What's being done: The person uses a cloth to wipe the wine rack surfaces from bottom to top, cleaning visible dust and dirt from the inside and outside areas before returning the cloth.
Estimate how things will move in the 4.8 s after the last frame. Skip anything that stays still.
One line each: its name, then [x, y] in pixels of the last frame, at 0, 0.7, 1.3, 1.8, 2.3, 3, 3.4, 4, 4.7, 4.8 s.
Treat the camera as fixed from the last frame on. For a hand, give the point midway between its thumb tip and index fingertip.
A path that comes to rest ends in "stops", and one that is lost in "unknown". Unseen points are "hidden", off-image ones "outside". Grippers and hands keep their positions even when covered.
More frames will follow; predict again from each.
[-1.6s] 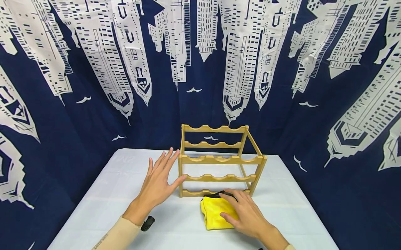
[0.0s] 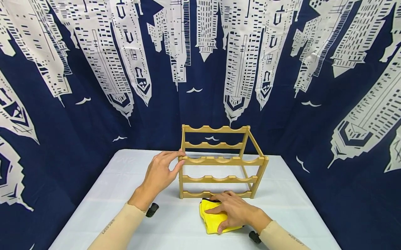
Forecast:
yellow cloth with black trim: [216, 216] [211, 206] [190, 196] [188, 198] [193, 197] [212, 196] [212, 197] [212, 196] [228, 195] [232, 194]
right hand: [214, 221] [209, 206] [192, 192] [192, 195] [199, 198] [217, 196] [217, 195] [218, 196] [234, 194] [238, 194]

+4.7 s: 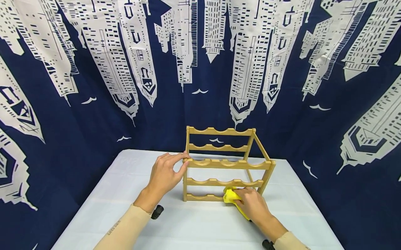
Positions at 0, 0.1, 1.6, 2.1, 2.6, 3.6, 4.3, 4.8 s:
yellow cloth with black trim: [233, 199] [237, 198] [216, 197] [191, 199] [198, 195] [192, 179] [192, 183] [199, 183]
right hand: [239, 198] [243, 198] [220, 196] [195, 195] [202, 188] [197, 174] [196, 183] [204, 185]

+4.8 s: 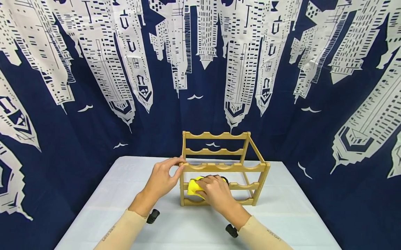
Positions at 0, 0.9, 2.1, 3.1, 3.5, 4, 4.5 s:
yellow cloth with black trim: [196, 187] [213, 187] [246, 184] [224, 185] [207, 184] [192, 183] [204, 183]
right hand: [200, 188] [220, 187] [254, 179] [225, 184] [206, 185] [194, 182] [208, 175]

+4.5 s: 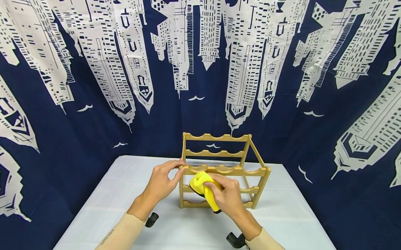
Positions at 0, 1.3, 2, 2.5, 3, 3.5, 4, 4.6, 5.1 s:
yellow cloth with black trim: [204, 187] [199, 168] [198, 170] [198, 167] [196, 169] [198, 173] [191, 172] [202, 174] [226, 174]
right hand: [208, 179] [203, 166] [199, 170] [205, 166] [204, 169] [200, 170] [192, 170] [206, 173] [231, 174]

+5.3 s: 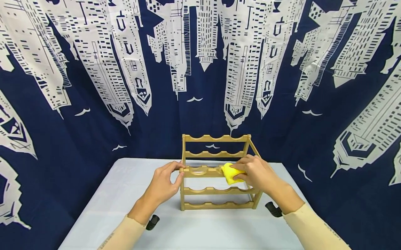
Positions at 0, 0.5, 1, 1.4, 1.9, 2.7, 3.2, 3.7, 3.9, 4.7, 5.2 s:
yellow cloth with black trim: [232, 174] [250, 173] [229, 173] [203, 173] [195, 170] [251, 152] [271, 158] [242, 177] [231, 179] [206, 178] [205, 178]
left hand: [188, 170] [187, 171] [188, 171] [188, 170] [188, 171] [186, 174] [181, 178] [179, 183] stops
right hand: [238, 173] [254, 173] [232, 171] [204, 172] [198, 169] [256, 146] [276, 150] [243, 174] [231, 176] [207, 177] [209, 178]

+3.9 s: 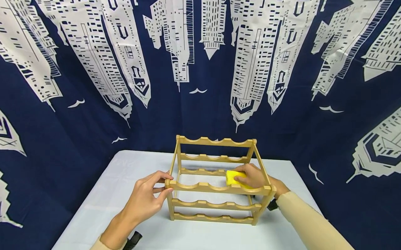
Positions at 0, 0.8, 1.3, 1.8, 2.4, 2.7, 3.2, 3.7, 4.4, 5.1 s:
yellow cloth with black trim: [236, 179] [208, 176] [208, 176] [222, 177] [218, 177] [213, 175] [206, 165] [218, 165] [213, 164] [219, 149]
right hand: [236, 176] [210, 175] [212, 176] [228, 176] [224, 176] [220, 176] [212, 166] [225, 165] [220, 164] [226, 149]

